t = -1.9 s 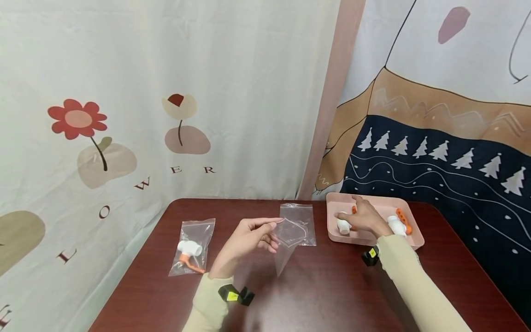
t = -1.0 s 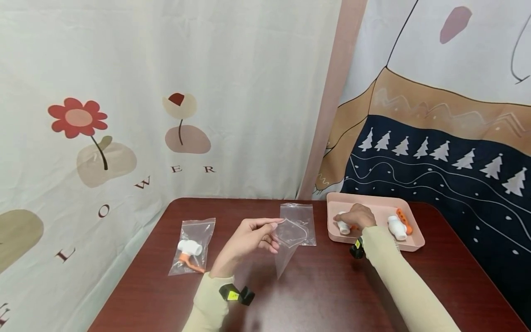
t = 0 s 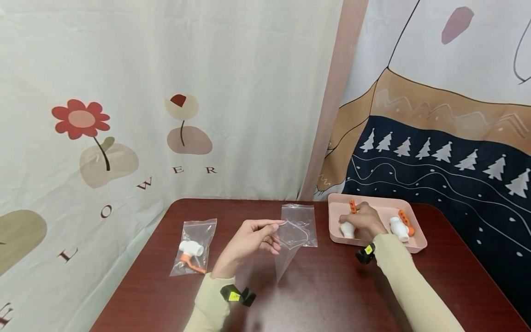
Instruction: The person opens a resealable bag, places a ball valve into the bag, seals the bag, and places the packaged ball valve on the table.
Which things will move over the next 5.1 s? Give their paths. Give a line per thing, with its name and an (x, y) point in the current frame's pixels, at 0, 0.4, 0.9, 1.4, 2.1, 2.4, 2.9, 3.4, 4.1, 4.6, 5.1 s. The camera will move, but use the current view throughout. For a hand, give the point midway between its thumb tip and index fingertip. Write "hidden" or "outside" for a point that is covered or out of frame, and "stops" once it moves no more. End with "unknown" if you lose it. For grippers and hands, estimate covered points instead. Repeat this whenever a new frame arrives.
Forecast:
white ball valve with orange handle: (348, 225) (348, 222) (348, 218) (341, 217) (331, 213) (323, 216) (309, 226) (302, 234) (299, 241) stops
left hand: (275, 226) (274, 225) (276, 226) (277, 227) (280, 228) (281, 229) stops
right hand: (342, 217) (343, 212) (345, 208) (338, 209) (328, 206) (321, 209) (306, 219) (296, 230) (292, 240) stops

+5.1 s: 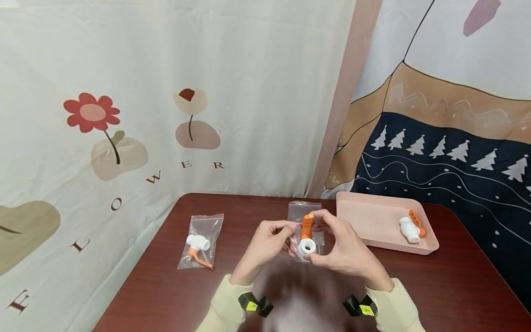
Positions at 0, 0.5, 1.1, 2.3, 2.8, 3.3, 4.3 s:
clear resealable plastic bag: (302, 245) (303, 243) (305, 243) (307, 253) (316, 250) (319, 246) (301, 242)
white ball valve with orange handle: (307, 242) (306, 239) (305, 243) (306, 258) (319, 259) (317, 255) (295, 251)
left hand: (292, 229) (294, 228) (295, 227) (296, 236) (304, 239) (297, 246) (284, 225)
right hand: (298, 238) (297, 239) (298, 242) (308, 234) (320, 229) (330, 222) (317, 238)

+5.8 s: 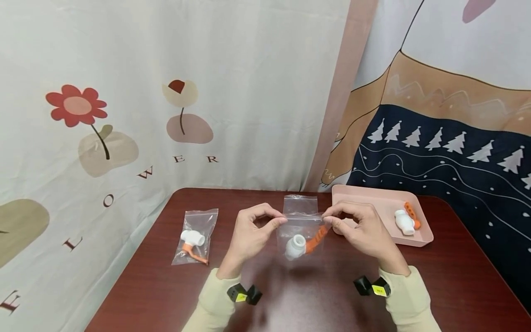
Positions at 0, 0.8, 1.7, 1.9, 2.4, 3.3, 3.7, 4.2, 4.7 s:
clear resealable plastic bag: (302, 237) (296, 248) (303, 249) (297, 249) (300, 248) (305, 249) (303, 250) (300, 246) (298, 245)
white ball valve with orange handle: (300, 245) (294, 254) (302, 256) (296, 256) (300, 255) (304, 255) (301, 258) (297, 254) (295, 253)
left hand: (278, 220) (290, 227) (292, 231) (291, 231) (293, 232) (296, 232) (294, 231) (289, 225) (286, 224)
right hand: (318, 220) (295, 229) (296, 235) (294, 236) (297, 236) (299, 235) (299, 234) (303, 231) (304, 231)

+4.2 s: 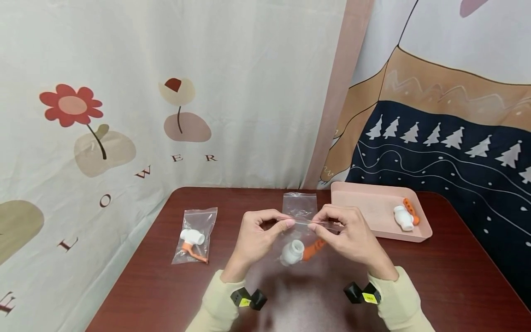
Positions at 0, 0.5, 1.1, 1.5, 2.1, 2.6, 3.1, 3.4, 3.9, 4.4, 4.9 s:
white ball valve with orange handle: (297, 252) (295, 251) (292, 248) (292, 248) (290, 247) (294, 255) (298, 256) (297, 254) (290, 250) stops
left hand: (288, 223) (286, 222) (281, 218) (280, 218) (278, 217) (292, 225) (295, 227) (291, 225) (279, 217) (274, 214) (276, 214)
right hand: (303, 229) (304, 229) (310, 226) (313, 225) (315, 226) (295, 233) (296, 233) (299, 232) (308, 228) (316, 224) (302, 225)

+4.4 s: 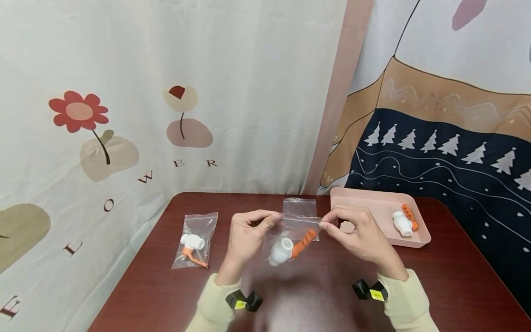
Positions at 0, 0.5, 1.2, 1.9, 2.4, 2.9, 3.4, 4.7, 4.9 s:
clear resealable plastic bag: (293, 240) (294, 240) (301, 244) (299, 241) (281, 232) (255, 228) (241, 235) (238, 241) (239, 242)
white ball valve with orange handle: (286, 250) (289, 252) (300, 256) (298, 256) (280, 247) (255, 241) (241, 246) (238, 251) (238, 251)
left hand: (274, 217) (276, 217) (280, 222) (289, 245) (270, 237) (245, 231) (231, 237) (219, 232) (219, 229)
right hand: (315, 227) (302, 228) (304, 222) (303, 216) (315, 216) (341, 220) (364, 236) (370, 239) (370, 239)

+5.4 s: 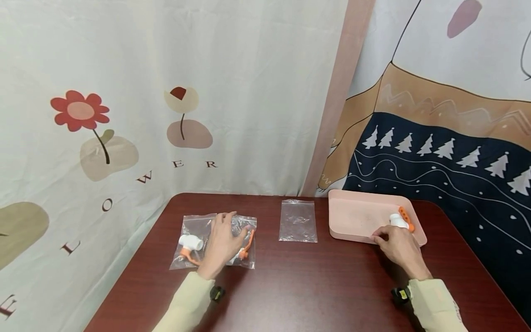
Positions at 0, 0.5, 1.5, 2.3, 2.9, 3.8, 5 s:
clear resealable plastic bag: (298, 221) (298, 221) (298, 222) (294, 234) stops
left hand: (235, 221) (277, 225) (295, 233) (291, 246) (281, 219) (273, 217) (275, 210)

